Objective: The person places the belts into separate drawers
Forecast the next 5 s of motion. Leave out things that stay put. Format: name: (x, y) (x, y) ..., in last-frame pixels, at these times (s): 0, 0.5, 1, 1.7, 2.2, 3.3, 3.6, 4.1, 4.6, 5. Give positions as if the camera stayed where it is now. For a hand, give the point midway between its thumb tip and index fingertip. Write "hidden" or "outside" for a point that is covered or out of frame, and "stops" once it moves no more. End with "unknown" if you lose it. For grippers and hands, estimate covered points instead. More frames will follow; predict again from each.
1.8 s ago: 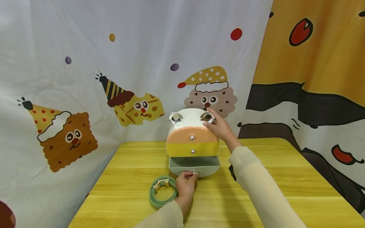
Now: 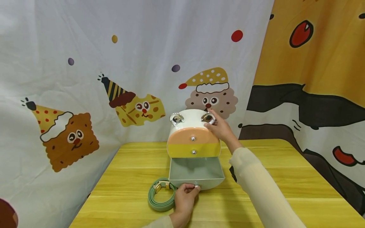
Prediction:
coiled green belt: (162, 194) (162, 194) (162, 194) (162, 194) (162, 194) (161, 195) (161, 195) (161, 195) (159, 193) (152, 188)
left hand: (199, 189) (195, 192) (184, 184) (158, 179) (152, 188) (154, 199) (155, 201) (154, 204) (151, 202) (145, 197)

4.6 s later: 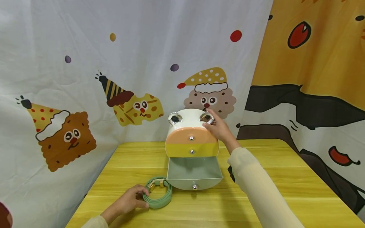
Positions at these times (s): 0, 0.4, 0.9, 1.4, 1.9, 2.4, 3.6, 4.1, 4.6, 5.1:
coiled green belt: (157, 193) (151, 188) (147, 180) (146, 174) (154, 170) (166, 168) (188, 169) (191, 169) stops
left hand: (149, 202) (143, 197) (140, 190) (139, 185) (145, 180) (157, 177) (180, 176) (183, 175) (185, 174) (187, 173)

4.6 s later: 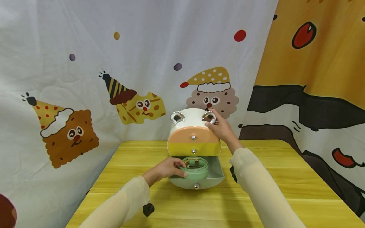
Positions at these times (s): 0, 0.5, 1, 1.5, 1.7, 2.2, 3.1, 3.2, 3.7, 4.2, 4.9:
left hand: (187, 173) (189, 173) (190, 173) (189, 169) (190, 171) (191, 173) (190, 171) (190, 172) (190, 181) (193, 188) (195, 190)

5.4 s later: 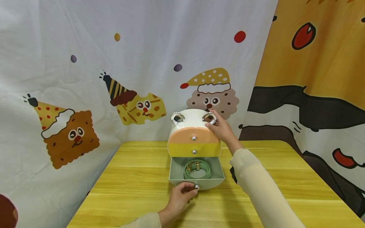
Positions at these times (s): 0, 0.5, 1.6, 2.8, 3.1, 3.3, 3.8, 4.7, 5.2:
grey-green organizer drawer: (197, 174) (197, 174) (195, 171) (195, 168) stops
left hand: (197, 190) (198, 190) (198, 182) (197, 177) (197, 176) (197, 176) (197, 175) (197, 172) (197, 170)

